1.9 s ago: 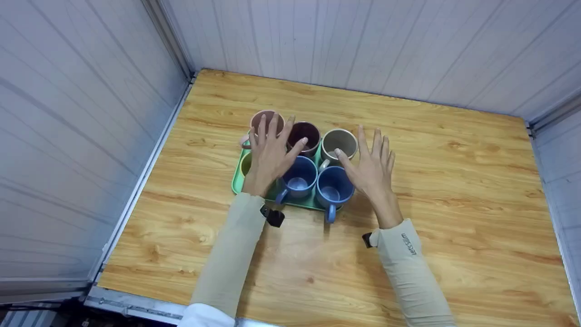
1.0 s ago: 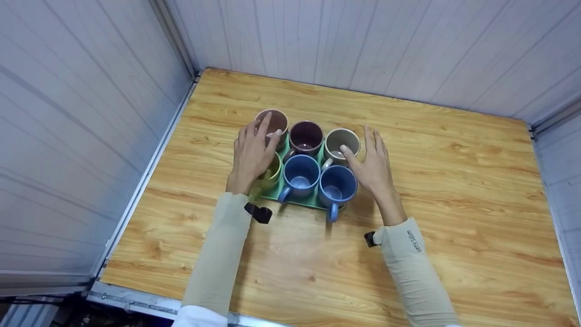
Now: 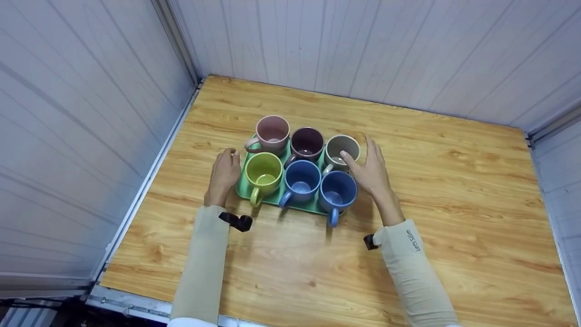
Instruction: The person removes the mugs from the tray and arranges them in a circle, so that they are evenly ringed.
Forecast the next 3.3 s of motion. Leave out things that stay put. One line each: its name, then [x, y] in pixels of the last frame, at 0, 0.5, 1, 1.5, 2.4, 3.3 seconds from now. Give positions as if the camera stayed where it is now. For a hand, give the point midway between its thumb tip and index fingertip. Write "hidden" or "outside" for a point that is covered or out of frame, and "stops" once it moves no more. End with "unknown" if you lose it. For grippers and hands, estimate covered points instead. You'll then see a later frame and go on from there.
left hand: [233, 150] [236, 172] [235, 179] stops
right hand: [352, 142] [349, 145] [343, 145] [339, 147] [338, 147] unknown

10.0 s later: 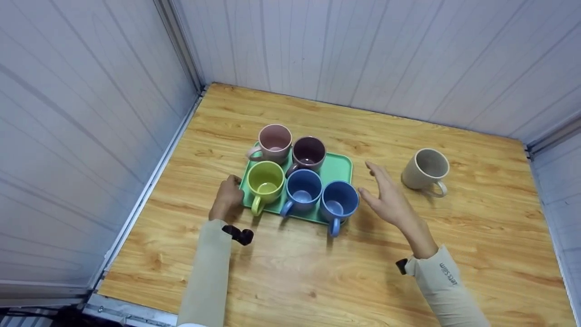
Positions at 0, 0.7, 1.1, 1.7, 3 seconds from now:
blue mug: [339, 202] [339, 202] [339, 201] [339, 201] [381, 192]
right hand: [360, 173] [342, 190] [339, 197] [336, 197] [380, 187]

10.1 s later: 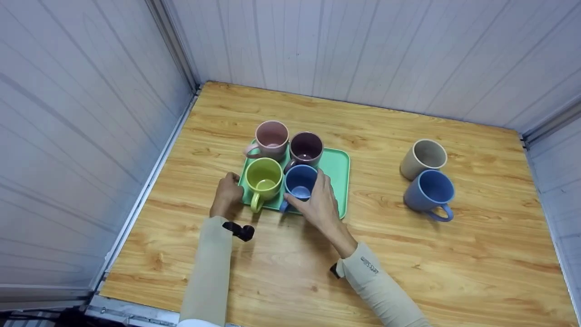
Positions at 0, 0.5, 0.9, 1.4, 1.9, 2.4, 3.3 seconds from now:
blue mug: [301, 184] [303, 185] [317, 185] [353, 187] [373, 193] [393, 200] [408, 212]
right hand: [300, 179] [300, 180] [314, 179] [350, 182] [374, 188] [391, 195] [409, 207]

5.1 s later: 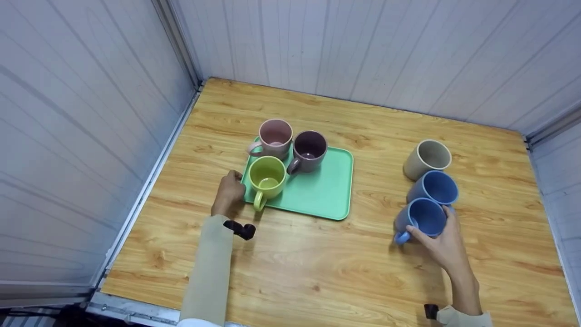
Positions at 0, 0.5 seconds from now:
right hand: [425, 214] [431, 192]

